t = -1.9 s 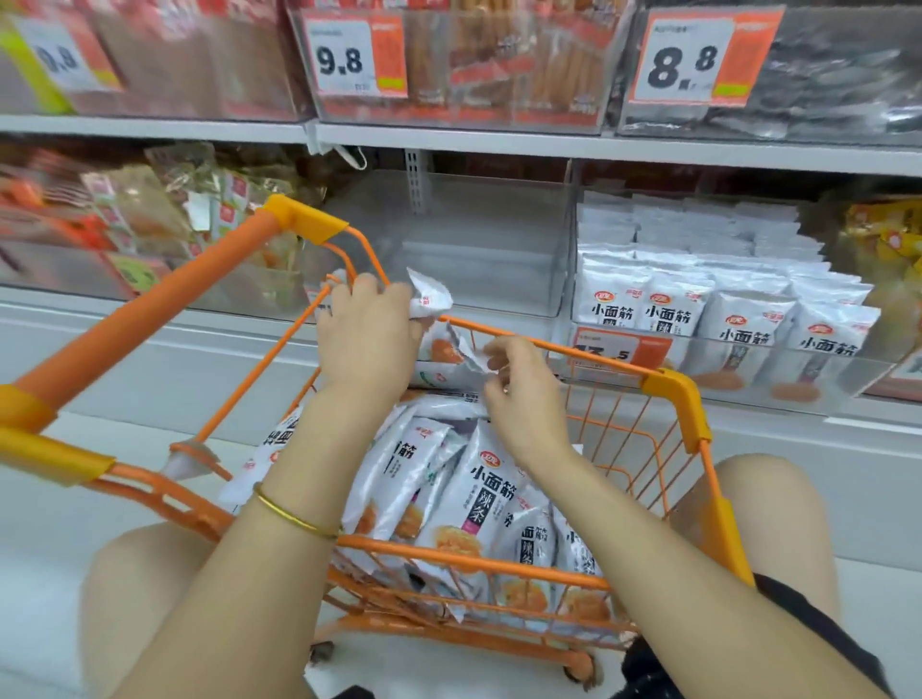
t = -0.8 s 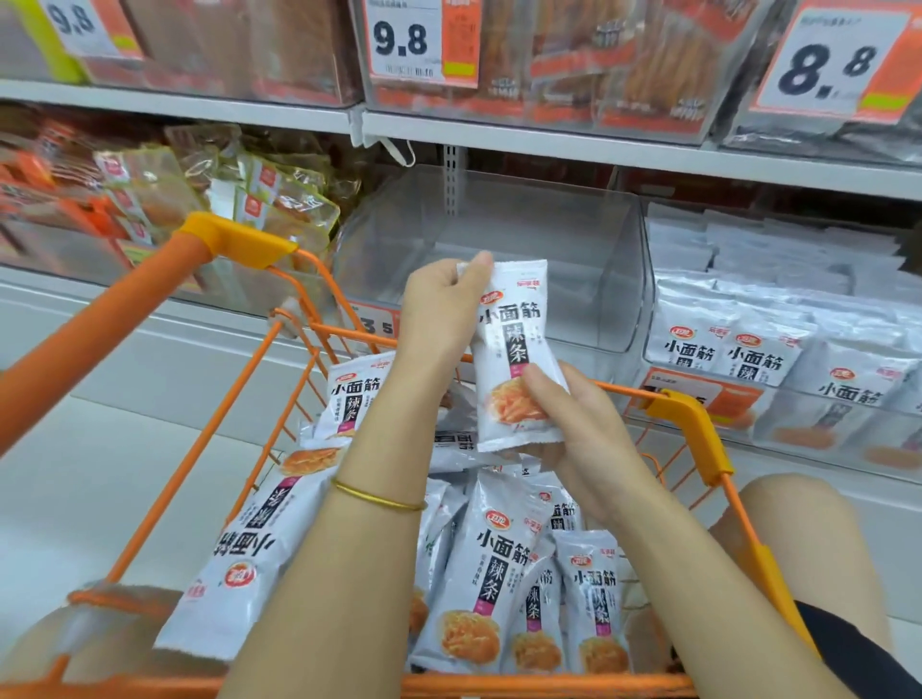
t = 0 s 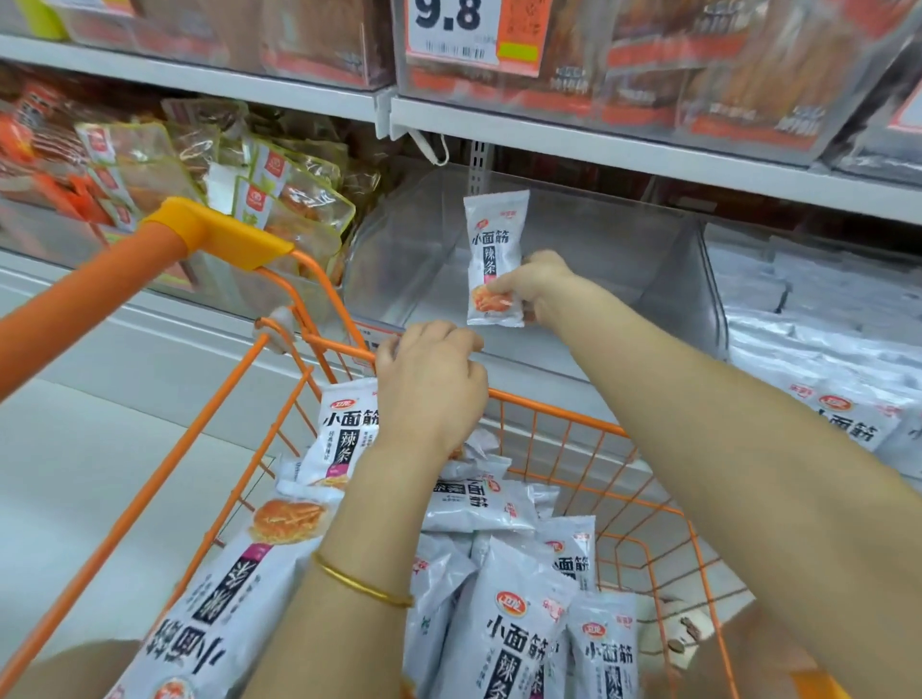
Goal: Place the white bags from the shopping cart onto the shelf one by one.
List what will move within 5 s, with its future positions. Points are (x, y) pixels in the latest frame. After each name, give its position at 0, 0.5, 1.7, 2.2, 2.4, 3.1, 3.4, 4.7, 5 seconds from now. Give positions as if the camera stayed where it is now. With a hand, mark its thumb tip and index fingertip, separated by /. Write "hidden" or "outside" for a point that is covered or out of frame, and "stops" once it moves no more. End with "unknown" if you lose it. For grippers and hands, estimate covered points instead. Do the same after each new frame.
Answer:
white snack bag: (496, 259) (461, 237) (469, 191) stops
white snack bag: hidden hidden (388, 445) (472, 340) (469, 341) (477, 267) (445, 240) (442, 265) (442, 265)
white snack bag: (346, 437) (346, 437) (346, 437) (346, 437) (346, 437) (346, 437) (346, 437) (424, 378) (426, 347)
left hand: (463, 353)/(480, 330) (457, 345)/(484, 346) (390, 289)/(414, 277) (446, 258)/(416, 254) (428, 254)/(433, 301) (462, 316)/(444, 290) (475, 353)/(447, 361) (394, 278)/(375, 254) (403, 262)/(407, 239)
right hand: (476, 295)/(496, 280) (440, 258)/(465, 251) (431, 391)/(443, 392) (539, 296)/(531, 308) (540, 313)/(520, 315) (496, 265)/(503, 252) (461, 256)/(469, 254) (466, 291)/(467, 282) (436, 278)/(424, 297)

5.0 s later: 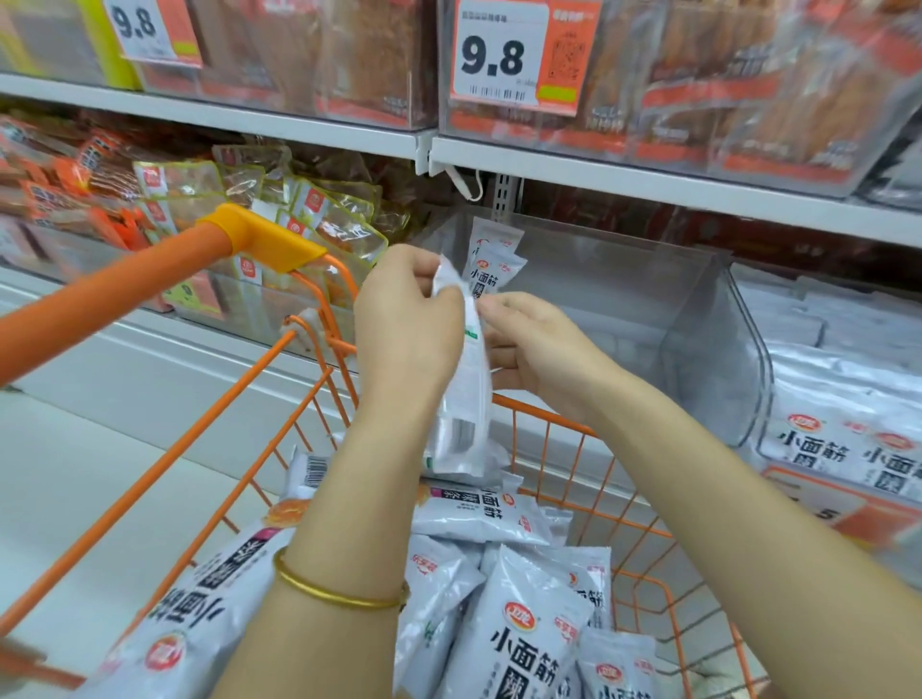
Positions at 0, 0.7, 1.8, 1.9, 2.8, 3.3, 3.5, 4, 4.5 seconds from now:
white snack bag: (462, 368) (499, 274) (474, 279) stops
white snack bag: (475, 513) (475, 513) (475, 513) (475, 513) (475, 513) (475, 513) (487, 541) (578, 498) (527, 370)
left hand: (443, 282)/(446, 261) (512, 321)/(507, 300) (513, 368)/(481, 376) (512, 368)/(484, 355) (509, 352)/(480, 344) (469, 349)/(468, 323) (483, 333)/(486, 310) (553, 314)/(571, 344) (435, 284)/(446, 289)
right hand: (472, 300)/(459, 320) (506, 298)/(493, 302) (465, 287)/(491, 290) (460, 287)/(493, 290) (501, 286)/(514, 273) (524, 559)/(513, 515) (541, 539)/(525, 527) (594, 390)/(587, 387) (511, 391)/(506, 385)

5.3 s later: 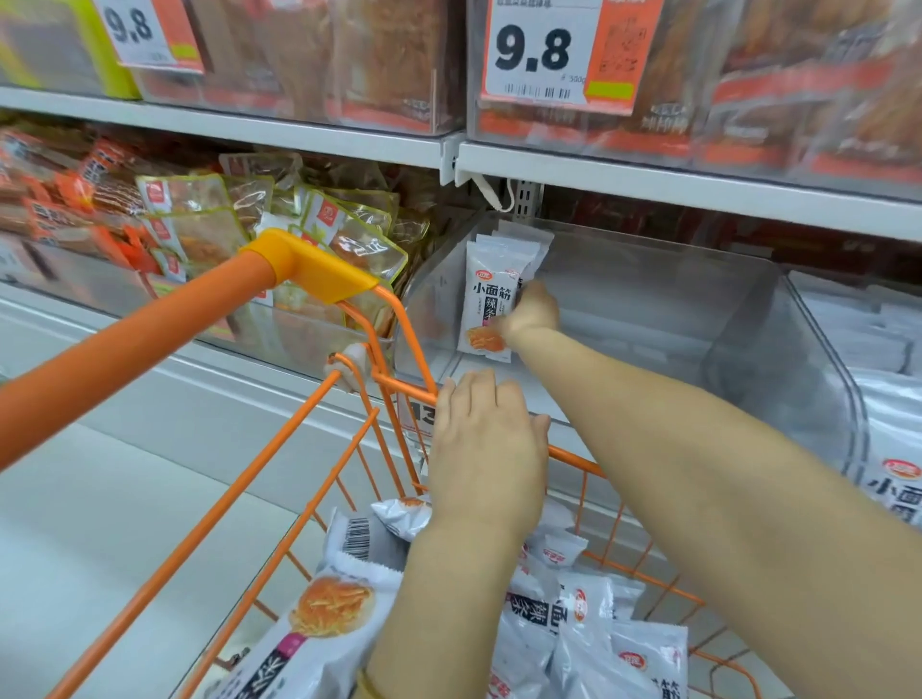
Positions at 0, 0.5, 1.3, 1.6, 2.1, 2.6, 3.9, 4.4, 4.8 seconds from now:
white snack bag: hidden hidden (542, 609) (664, 497) (592, 424) (545, 327) (515, 325) stops
white snack bag: hidden hidden hidden hidden hidden hidden hidden (596, 501) (601, 353)
left hand: (544, 412)/(510, 418) (539, 397)/(514, 369) (507, 377)/(514, 348) (579, 365)/(604, 340) (579, 331)/(590, 333) (542, 407)/(513, 365) (499, 399)/(502, 373) (567, 348)/(580, 342) (621, 390)/(613, 384)
right hand: (488, 317)/(514, 300) (502, 321)/(525, 310) (543, 506)/(542, 500) (657, 377)/(667, 397) (601, 317)/(587, 352) (536, 337)/(541, 318) (565, 459)/(568, 467) (629, 447)/(679, 485) (684, 285)/(649, 354)

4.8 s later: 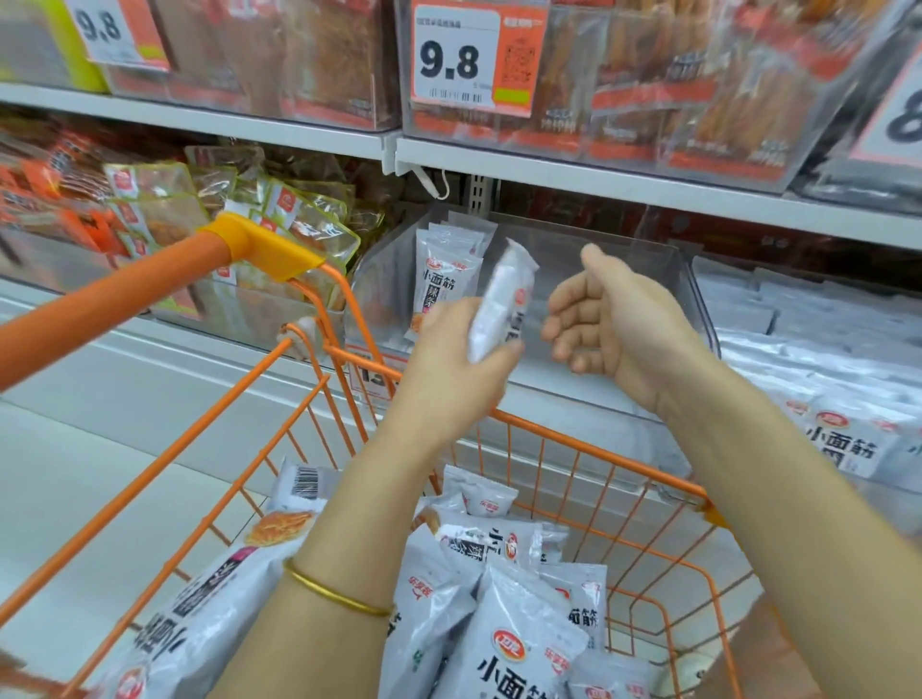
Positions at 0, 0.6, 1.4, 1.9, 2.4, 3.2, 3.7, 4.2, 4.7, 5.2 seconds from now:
white snack bag: (501, 306) (469, 296) (431, 300) (430, 303) (430, 303) (430, 303) hidden hidden hidden hidden
white snack bag: hidden hidden hidden (472, 492) (466, 504) (466, 368) (425, 311) (419, 309) (410, 305) (410, 305)
left hand: (520, 337)/(511, 330) (485, 366)/(461, 336) (484, 366)/(457, 338) (448, 340)/(455, 312) (411, 381)/(426, 372) (448, 315)/(454, 313) (427, 378)/(422, 353) (356, 350)/(369, 335) (284, 448)/(292, 424) (292, 450)/(317, 419)
right hand: (567, 253)/(541, 307) (458, 334)/(459, 315) (421, 327)/(444, 313) (492, 454)/(477, 454) (519, 491)/(478, 477) (467, 384)/(466, 380) (430, 335)/(437, 331) (428, 331)/(444, 323) (401, 415)/(393, 400) (425, 449)/(420, 435)

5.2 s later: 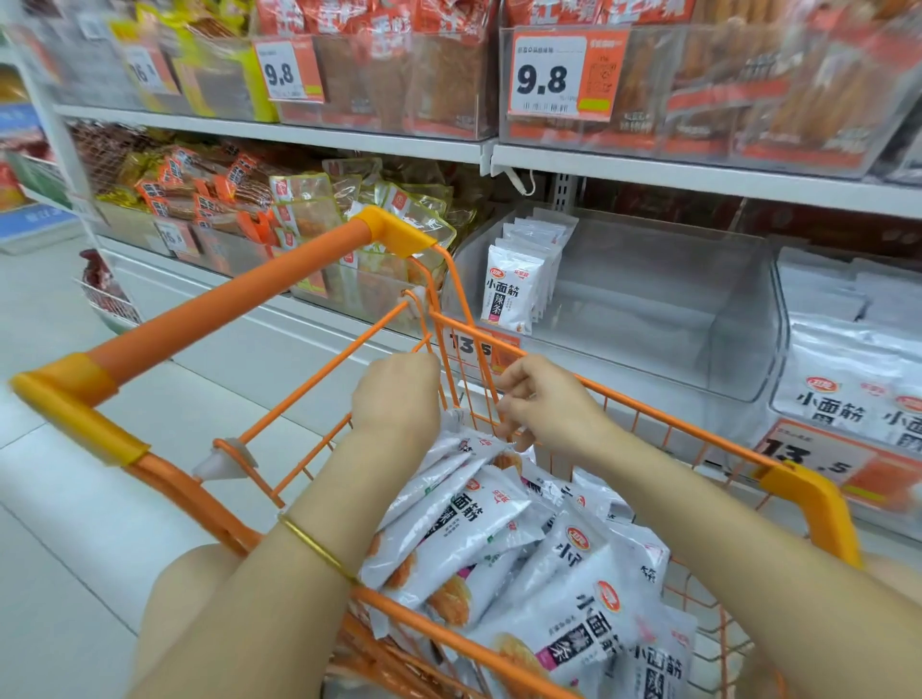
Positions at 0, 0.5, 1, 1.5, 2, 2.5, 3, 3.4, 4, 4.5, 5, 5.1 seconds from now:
white snack bag: (444, 428) (504, 315) (552, 239) (495, 295) (490, 293) (490, 293) (490, 293) (490, 293) (490, 293) hidden hidden hidden
white snack bag: hidden hidden hidden hidden (407, 452) (403, 368) (512, 335) (508, 318) (527, 247) (486, 299) stops
left hand: (403, 386)/(420, 368) (409, 301)/(436, 275) (481, 310)/(501, 309) (475, 359)/(467, 372) (469, 433)/(445, 430) (423, 296)/(445, 262) (448, 248)/(466, 251) (480, 281)/(488, 278) (446, 332)/(457, 319) (450, 356)/(462, 346) (423, 349)/(444, 330) (426, 346)/(447, 330)
right hand: (503, 400)/(500, 387) (541, 354)/(535, 326) (556, 250)/(559, 249) (490, 308)/(509, 305) (519, 287)/(536, 277) (470, 330)/(466, 350) (487, 323)/(491, 341) (515, 340)/(530, 307) (528, 220)/(553, 202) (485, 294)/(519, 261) (467, 460)/(430, 442) (443, 472)/(437, 460)

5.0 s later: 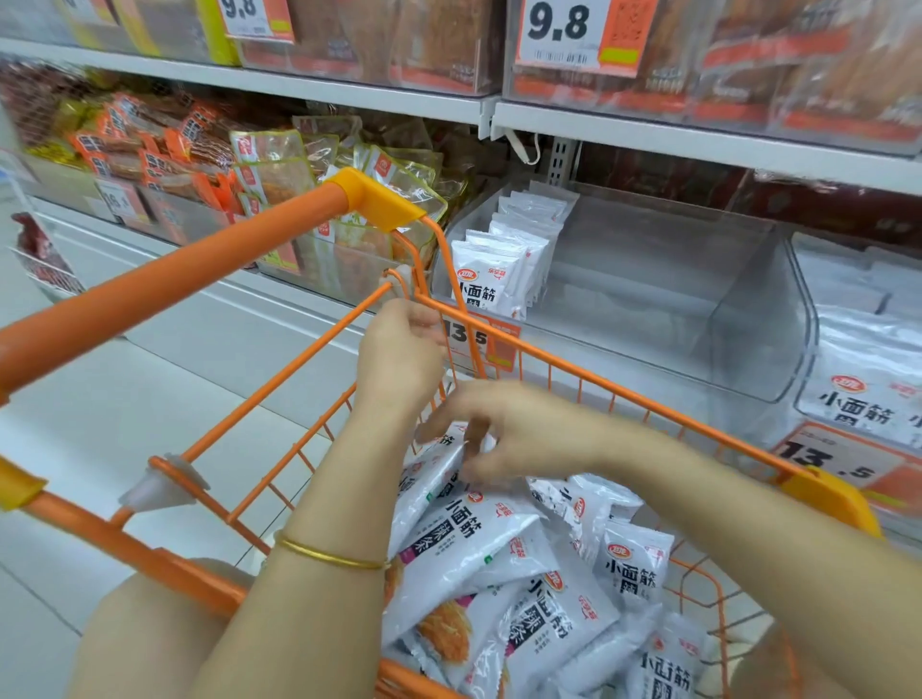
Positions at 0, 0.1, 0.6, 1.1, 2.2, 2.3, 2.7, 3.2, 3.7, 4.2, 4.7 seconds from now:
white snack bag: (428, 478) (424, 486) (538, 346) (512, 356) (489, 274) (481, 282) (489, 275) stops
white snack bag: hidden hidden (439, 463) (439, 463) (439, 463) (439, 463) (439, 463) (463, 428) (540, 344) (627, 266) (590, 247)
left hand: (413, 339)/(438, 317) (417, 335)/(441, 317) (549, 342)/(524, 312) (526, 343)/(529, 312) (443, 333)/(447, 320) (445, 336)/(451, 324) (443, 361)/(450, 359) (461, 405)/(454, 404) (499, 270)/(501, 312) (586, 307)/(575, 309) (576, 334)/(566, 342)
right hand: (465, 467)/(423, 446) (438, 481)/(430, 467) (546, 290)/(558, 310) (525, 307)/(514, 321) (490, 281)/(512, 286) (480, 297)/(501, 304) (514, 289)/(537, 274) (530, 378)/(526, 381) (533, 410)/(519, 386) (603, 290)/(607, 283) (584, 263)/(604, 252)

